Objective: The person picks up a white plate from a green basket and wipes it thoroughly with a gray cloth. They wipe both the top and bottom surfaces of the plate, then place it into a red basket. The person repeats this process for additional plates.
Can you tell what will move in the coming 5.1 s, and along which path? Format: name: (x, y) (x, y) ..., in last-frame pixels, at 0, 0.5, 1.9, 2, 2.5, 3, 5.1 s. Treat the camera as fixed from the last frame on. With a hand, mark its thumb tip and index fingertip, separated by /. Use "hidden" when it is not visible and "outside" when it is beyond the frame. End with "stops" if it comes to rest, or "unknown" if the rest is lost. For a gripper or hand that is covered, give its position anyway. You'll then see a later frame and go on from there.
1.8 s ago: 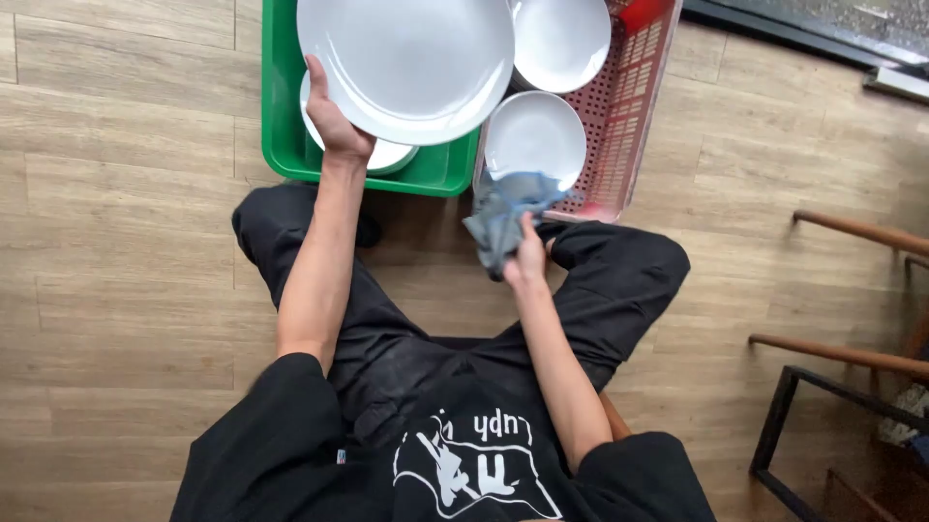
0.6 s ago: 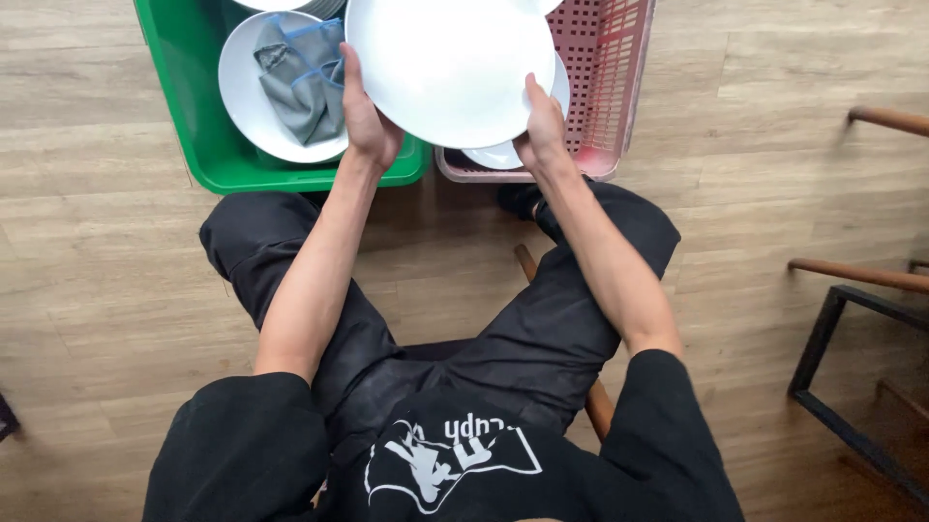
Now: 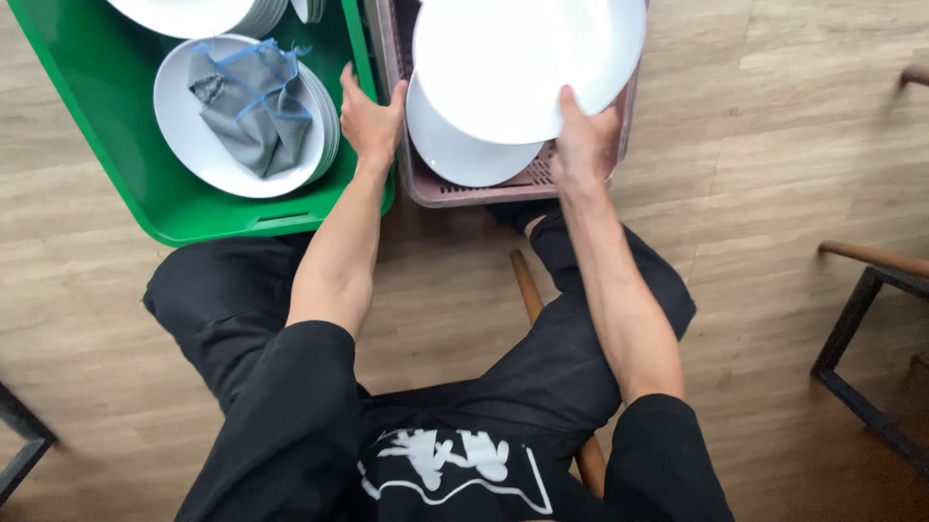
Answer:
white round plate: (525, 46) (529, 33) (470, 40) (470, 38) (463, 37) (464, 38) (376, 37)
gray cloth with blue trim: (253, 107) (253, 107) (253, 107) (253, 107) (253, 107) (253, 107) (200, 177)
left hand: (401, 81)/(347, 64) (395, 114)/(332, 75) (399, 144)/(342, 107) (399, 144)/(342, 107) (401, 144)/(345, 108) (401, 145)/(345, 108) (244, 194)/(246, 191)
right hand: (565, 89)/(587, 83) (560, 70)/(600, 54) (546, 27)/(535, 35) (547, 23)/(537, 41) (533, 32)/(530, 36) (532, 27)/(530, 25) unknown

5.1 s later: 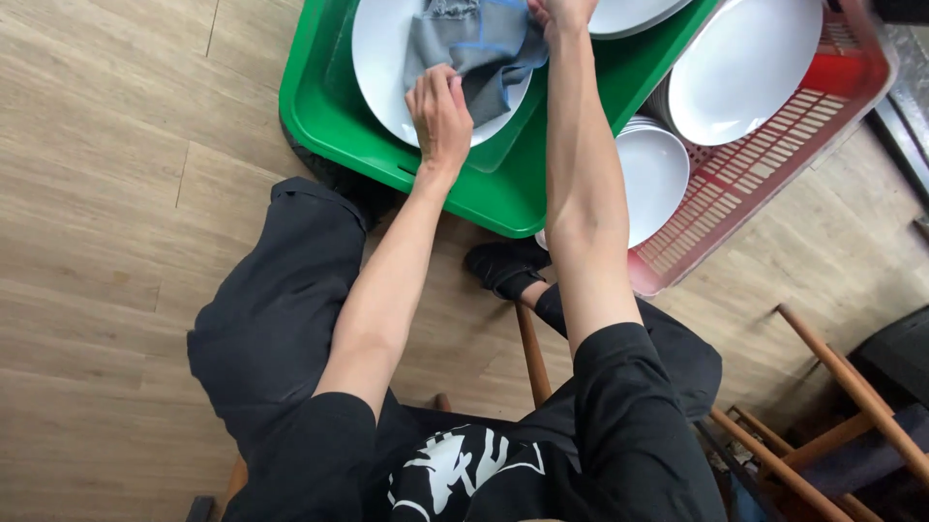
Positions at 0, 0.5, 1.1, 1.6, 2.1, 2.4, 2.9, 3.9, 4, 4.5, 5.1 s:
gray cloth with blue trim: (473, 48) (488, 54) (488, 74) (494, 91) (500, 107) (517, 109) (529, 104) (787, 189) (894, 192) (577, 375) (709, 354)
white round plate: (630, 9) outside outside (463, 72) (392, 102) (410, 98) (418, 87) (527, 76) (546, 93) (573, 249) (629, 310)
left hand: (454, 80)/(456, 78) (493, 135)/(495, 134) (438, 55)/(458, 50) (362, 120)/(379, 66) (279, 131)/(283, 102) (307, 143)/(312, 93) (321, 131)/(325, 88) (382, 136)/(411, 47) (402, 176)/(436, 45) (459, 281)/(504, 210) (479, 346)/(543, 260)

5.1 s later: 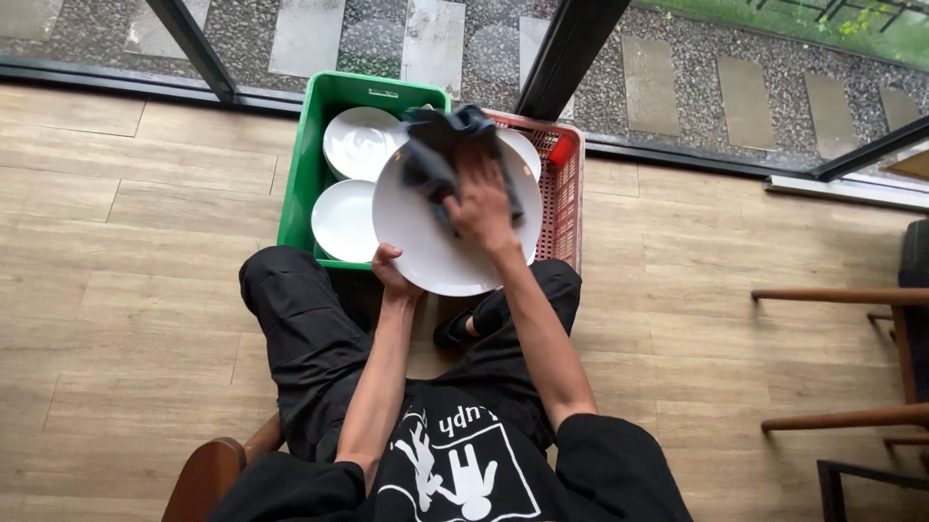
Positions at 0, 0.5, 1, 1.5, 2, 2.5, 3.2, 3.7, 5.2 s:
gray cloth with blue trim: (447, 160) (435, 236) (491, 165) (448, 250) (440, 170) (475, 239) (504, 182) (444, 216) (484, 164)
white round plate: (457, 213) (481, 215) (467, 209) (468, 196) (476, 206) (471, 205) (469, 192) (490, 205) (462, 198)
left hand: (390, 253)/(410, 205) (401, 253)/(421, 214) (402, 251)/(421, 195) (400, 245)/(415, 203) (406, 236)/(422, 205) (406, 240)/(423, 199) (404, 232)/(414, 186) (403, 235)/(418, 196) (399, 248)/(409, 192)
right hand: (446, 197)/(457, 149) (426, 279)/(423, 229) (474, 200)/(491, 149) (444, 286)/(436, 237) (454, 193)/(446, 145) (480, 269)/(475, 222) (501, 207)/(504, 161) (434, 243)/(420, 194) (484, 185)/(486, 142)

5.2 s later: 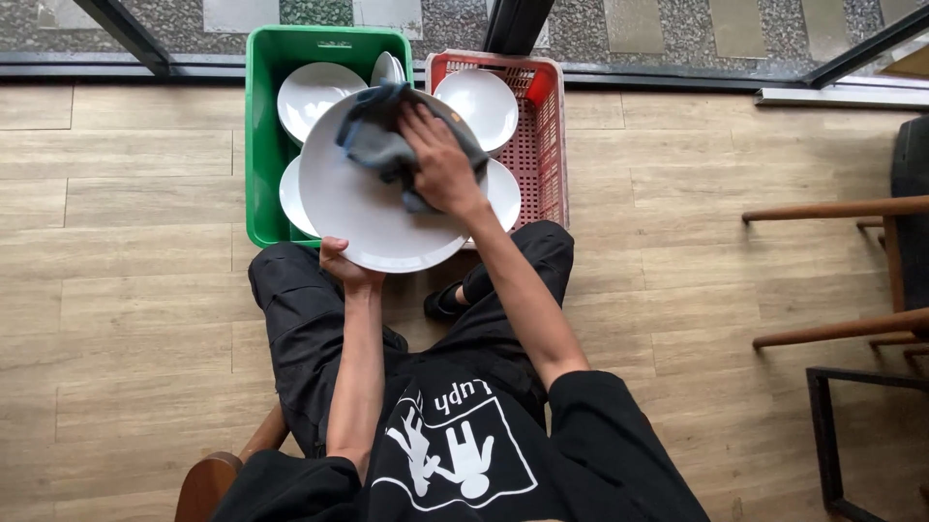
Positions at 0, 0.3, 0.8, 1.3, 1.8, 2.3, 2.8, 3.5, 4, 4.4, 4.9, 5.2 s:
gray cloth with blue trim: (398, 139) (418, 208) (363, 208) (419, 142) (395, 241) (346, 177) (428, 184) (362, 199) (430, 148) (417, 235) (364, 185) (416, 141)
white round plate: (392, 180) (390, 184) (414, 184) (397, 178) (393, 176) (409, 178) (378, 179) (413, 179) (391, 178) (394, 176) (428, 186) (415, 185)
left hand: (338, 248)/(336, 187) (334, 250)/(332, 191) (346, 245)/(352, 195) (343, 247)/(338, 183) (340, 247)/(335, 187) (352, 250)/(359, 196) (329, 254)/(320, 182) (355, 247)/(361, 203) (349, 251)/(342, 188) (356, 257)/(355, 223) (372, 253)/(380, 209) (359, 251)/(364, 191)
right hand: (410, 160)/(397, 114) (434, 236)/(421, 189) (372, 224)/(338, 187) (434, 166)/(419, 119) (414, 265)/(387, 222) (374, 195)/(333, 154) (444, 203)/(426, 157) (373, 217)/(336, 179) (442, 170)/(429, 122) (425, 256)/(413, 213) (385, 209)/(355, 164) (430, 168)/(412, 116)

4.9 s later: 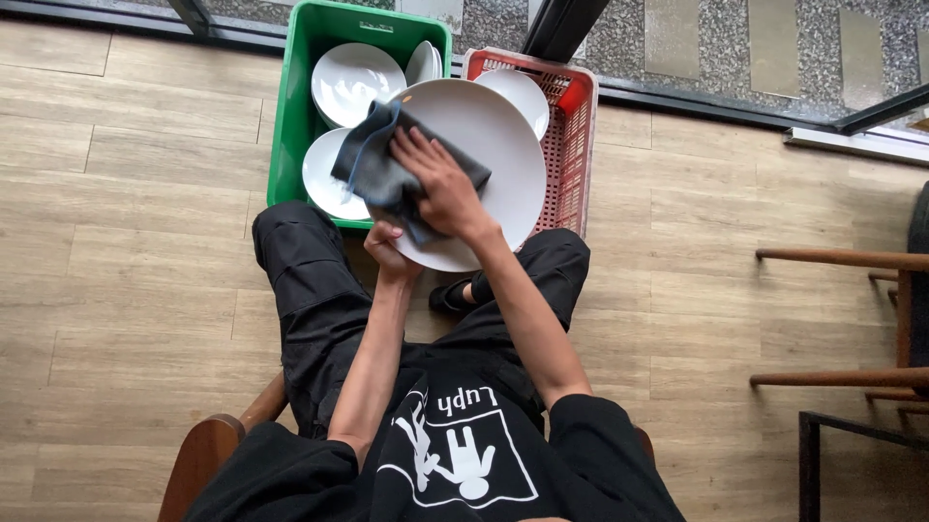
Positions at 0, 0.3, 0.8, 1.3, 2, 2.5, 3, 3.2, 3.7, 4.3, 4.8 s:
gray cloth with blue trim: (395, 164) (452, 128) (454, 216) (406, 184) (481, 173) (412, 207) (446, 124) (478, 158) (415, 225) (418, 125) (460, 197)
white round plate: (454, 175) (445, 172) (430, 168) (456, 167) (440, 164) (462, 168) (445, 165) (435, 164) (440, 162) (445, 163) (432, 161)
left hand: (389, 234)/(403, 192) (381, 229)/(392, 170) (370, 228)/(376, 167) (385, 225)/(397, 183) (375, 223)/(381, 162) (371, 224)/(387, 178) (382, 218)/(395, 170) (372, 226)/(376, 163) (368, 212)/(393, 177) (375, 209)/(389, 171) (363, 219)/(370, 163)
right hand: (412, 191)/(390, 141) (462, 156)/(452, 102) (461, 238)/(454, 196) (421, 209)/(386, 161) (483, 201)/(482, 153) (420, 233)/(391, 196) (471, 147)/(450, 91) (486, 188)/(479, 134) (423, 255)/(400, 204) (438, 147)/(419, 95) (474, 226)/(459, 177)

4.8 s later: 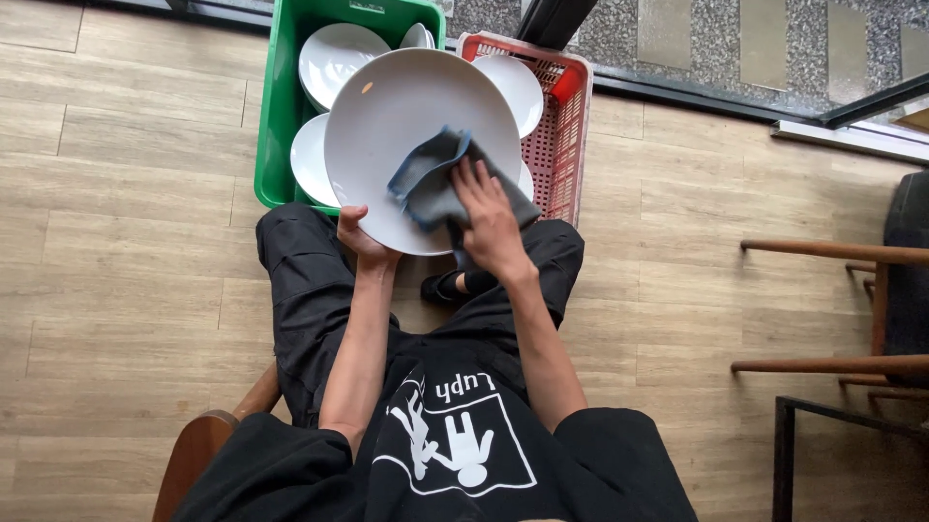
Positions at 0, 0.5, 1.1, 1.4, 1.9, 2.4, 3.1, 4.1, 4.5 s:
gray cloth with blue trim: (451, 188) (389, 176) (453, 149) (404, 220) (391, 141) (453, 168) (414, 107) (392, 208) (365, 137)
white round plate: (422, 151) (443, 156) (424, 154) (439, 159) (443, 153) (420, 150) (450, 160) (431, 156) (432, 153)
left hand: (351, 211)/(359, 152) (351, 210)/(378, 170) (357, 215)/(365, 160) (361, 211)/(370, 154) (356, 215)/(372, 170) (356, 212)/(361, 155) (381, 210)/(395, 169) (335, 195)/(376, 163) (339, 196)/(365, 158)
right hand: (465, 218)/(451, 168) (392, 198)/(362, 155) (475, 177)/(456, 122) (402, 249)/(394, 200) (393, 159)/(382, 115) (468, 196)/(453, 141) (422, 136)/(417, 82) (385, 244)/(367, 196) (376, 176)/(346, 118)

